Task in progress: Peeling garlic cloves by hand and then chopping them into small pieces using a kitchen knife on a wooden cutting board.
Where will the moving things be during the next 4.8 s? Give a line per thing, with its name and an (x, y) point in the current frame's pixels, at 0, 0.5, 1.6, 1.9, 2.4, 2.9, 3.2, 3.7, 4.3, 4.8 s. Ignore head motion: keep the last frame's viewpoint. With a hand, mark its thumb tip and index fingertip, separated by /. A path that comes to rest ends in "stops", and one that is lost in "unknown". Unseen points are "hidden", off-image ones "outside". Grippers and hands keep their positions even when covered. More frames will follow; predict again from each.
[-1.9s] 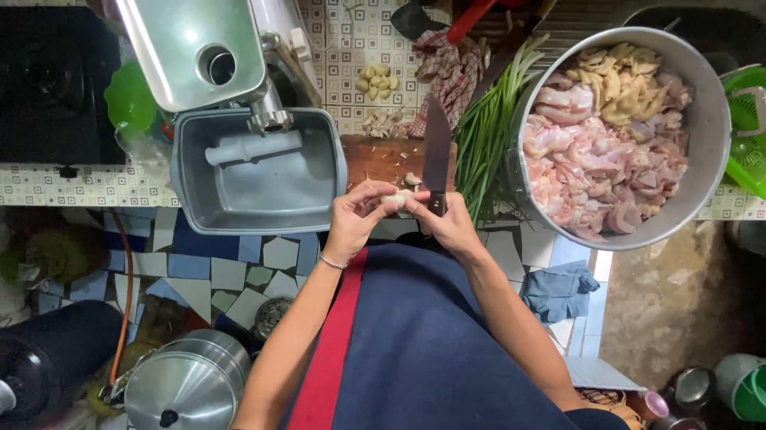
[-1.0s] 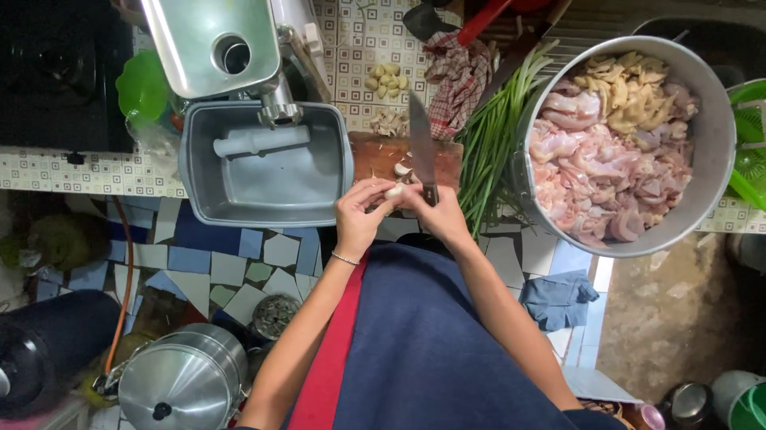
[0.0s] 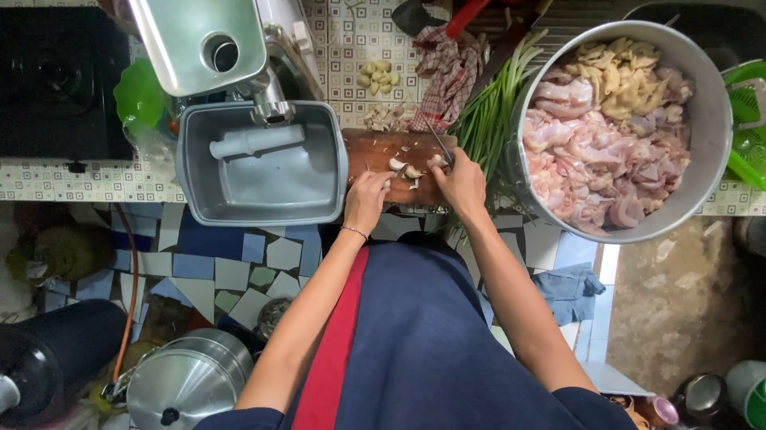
kitchen knife with dark handle: (440, 146) (415, 204) (406, 197) (416, 198) (418, 197) (408, 201) (410, 201) (412, 205) (411, 163) (441, 152)
garlic clove: (385, 183) (387, 183) (385, 179) (388, 185) (397, 188) (388, 186) (390, 185) (388, 181) (393, 175) (415, 180)
left hand: (386, 189)/(392, 174) (386, 186)/(384, 183) (385, 184)/(385, 178) (387, 191)/(385, 182) (394, 194)/(394, 185) (387, 190)/(388, 182) (388, 187)/(389, 179) (386, 186)/(386, 179) (390, 181)/(388, 173) (410, 187)/(413, 176)
right hand: (429, 162)/(447, 156) (425, 226)/(435, 226) (419, 224)/(429, 229) (425, 224)/(436, 230) (430, 218)/(435, 220) (423, 224)/(432, 228) (422, 222)/(431, 226) (424, 229)/(435, 235) (427, 197)/(431, 199) (420, 187)/(419, 182)

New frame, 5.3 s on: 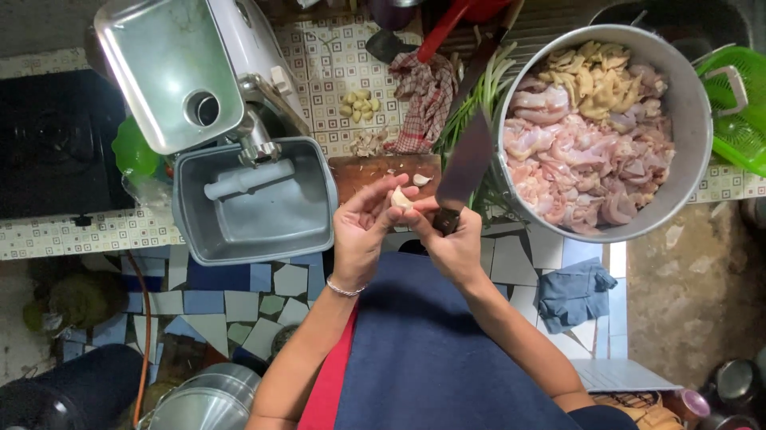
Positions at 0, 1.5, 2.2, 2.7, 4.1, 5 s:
kitchen knife with dark handle: (461, 173) (373, 271) (377, 313) (410, 234) (321, 201) (378, 213)
garlic clove: (400, 199) (387, 240) (406, 268) (407, 221) hidden (386, 234)
left hand: (398, 211)/(395, 177) (387, 261)/(395, 221) (400, 285)/(404, 241) (395, 240)/(413, 213) (328, 204)/(334, 193) (390, 244)/(392, 224)
right hand: (410, 215)/(411, 211) (426, 299)/(425, 229) (444, 324)/(424, 269) (457, 282)/(430, 229) (368, 213)/(347, 171) (424, 251)/(402, 223)

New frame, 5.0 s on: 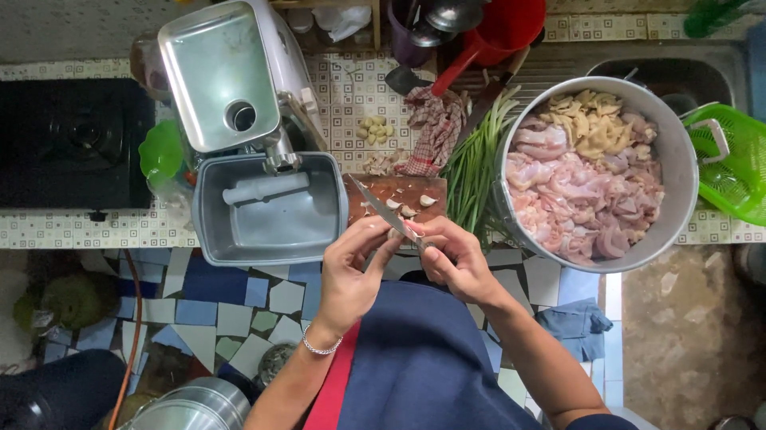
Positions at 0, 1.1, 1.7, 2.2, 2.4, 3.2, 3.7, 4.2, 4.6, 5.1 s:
kitchen knife with dark handle: (389, 216) (379, 203) (363, 163) (368, 151) (373, 146) (380, 200) (363, 163) (366, 211) (393, 221) (392, 139)
garlic clove: (396, 232) (364, 218) (321, 227) (336, 214) (343, 211) (383, 208) (338, 216) (358, 213) (375, 213) (348, 159)
left hand: (399, 241)/(402, 223) (360, 218)/(366, 207) (312, 229)/(319, 217) (325, 213)/(332, 203) (332, 212)/(337, 200) (373, 218)/(376, 199) (330, 217)/(340, 198) (369, 221)/(344, 184) (382, 218)/(372, 185) (354, 158)/(354, 148)
right hand: (428, 254)/(410, 227) (403, 225)/(384, 226) (373, 175)/(378, 162) (384, 166)/(384, 152) (398, 184)/(397, 163) (410, 235)/(397, 204) (373, 173)/(377, 157) (389, 235)/(372, 200) (407, 229)/(384, 206) (404, 156)/(388, 147)

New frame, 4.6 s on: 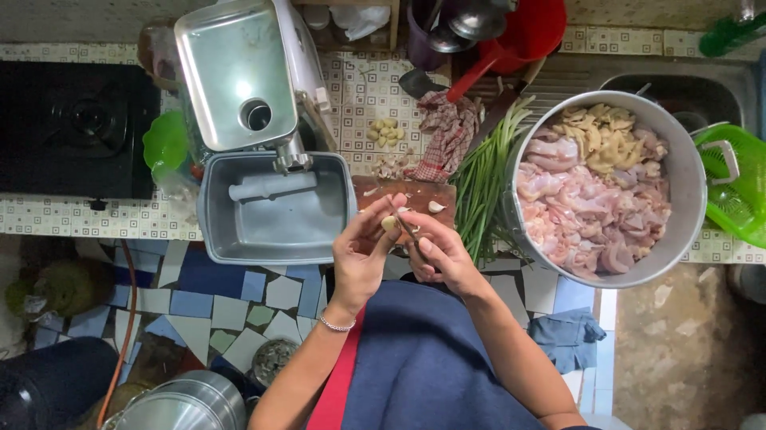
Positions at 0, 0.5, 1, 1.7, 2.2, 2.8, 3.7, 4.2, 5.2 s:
kitchen knife with dark handle: (407, 232) (407, 146) (458, 202) (471, 247) (431, 251) (415, 246) (409, 239) (407, 239) (417, 247)
garlic clove: (390, 223) (360, 164) (381, 119) hidden hidden hidden hidden hidden hidden
garlic clove: (436, 207) (436, 207) (436, 207) (439, 202) (394, 228) stops
left hand: (397, 229)/(388, 194) (366, 163)/(367, 152) (379, 123)/(381, 114) (439, 204)/(441, 196) (394, 232)/(394, 224) (391, 233)/(394, 223) (394, 231)/(395, 222) (394, 234)/(395, 225) (390, 238)/(394, 228)
right hand: (422, 241)/(398, 215) (418, 164)/(402, 154) (468, 218)/(456, 208) (478, 259)/(470, 246) (437, 270)/(440, 264) (425, 267)/(433, 270) (417, 260)/(425, 264) (414, 264)/(422, 266) (416, 265)/(429, 264)

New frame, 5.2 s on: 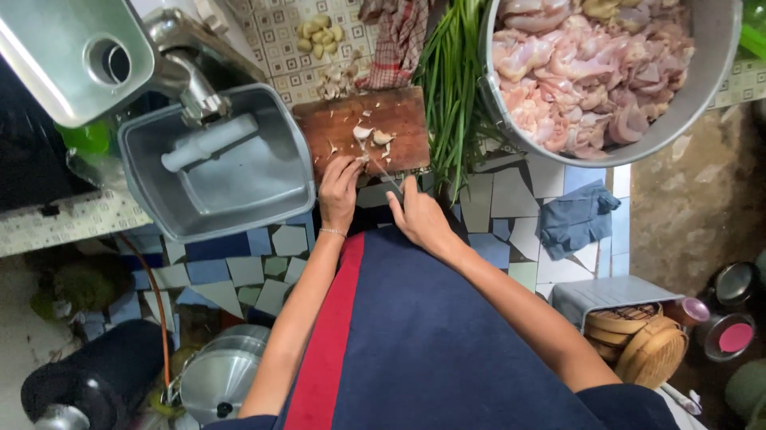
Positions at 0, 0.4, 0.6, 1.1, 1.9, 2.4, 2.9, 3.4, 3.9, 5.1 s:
kitchen knife with dark handle: (387, 176) (368, 160) (361, 156) (359, 154) (394, 169) (393, 177) (383, 169) (385, 166) (381, 167) (339, 176)
garlic clove: (363, 159) (359, 157) (357, 158) (356, 155) (361, 149) (359, 151) (356, 142) (359, 136) (356, 142) (356, 161)
left hand: (355, 172)/(356, 160) (351, 169)/(351, 159) (353, 167)/(352, 157) (351, 168)/(352, 158) (354, 162)/(355, 153) (358, 161)/(355, 151) (356, 154)/(354, 144) (356, 148)/(354, 137) (355, 150)/(353, 141) (350, 178)/(340, 155)
right hand: (390, 197)/(405, 192) (385, 185)/(396, 182) (381, 184)/(394, 181) (382, 182)/(396, 179) (408, 194)/(418, 194) (402, 194)/(413, 193) (398, 193)/(411, 190) (401, 189)/(414, 187) (395, 188)/(406, 185) (377, 197)/(368, 145)

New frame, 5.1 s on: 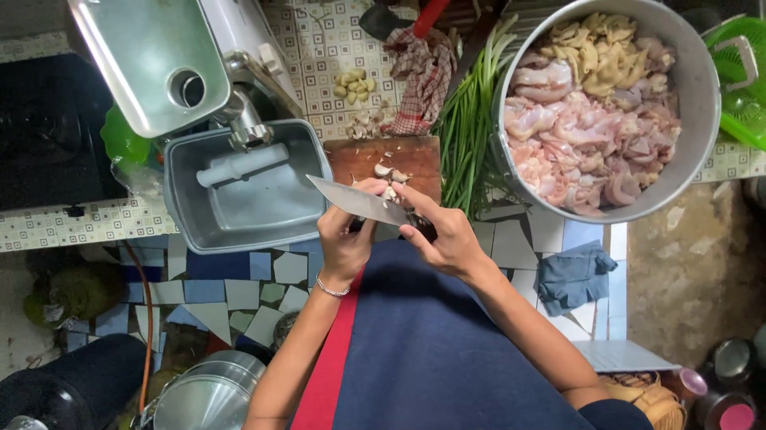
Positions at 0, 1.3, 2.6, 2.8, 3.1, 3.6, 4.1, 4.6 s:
kitchen knife with dark handle: (371, 205) (371, 123) (369, 222) (402, 233) (384, 193) (361, 163) (345, 125) (345, 138)
garlic clove: (389, 193) (312, 162) (385, 220) (371, 225) (359, 218) (339, 188) (325, 209) (317, 227)
left hand: (383, 207)/(379, 187) (304, 162)/(305, 152) (368, 223)/(358, 212) (372, 235)/(368, 215) (348, 221)/(368, 204) (336, 199)/(338, 174) (326, 215)/(329, 193) (317, 231)/(316, 212)
right hand: (402, 228)/(400, 182) (364, 118)/(359, 106) (407, 250)/(390, 209) (424, 253)/(394, 218) (416, 233)/(373, 236) (389, 192)/(356, 195) (371, 151)/(363, 166) (360, 152)/(366, 135)

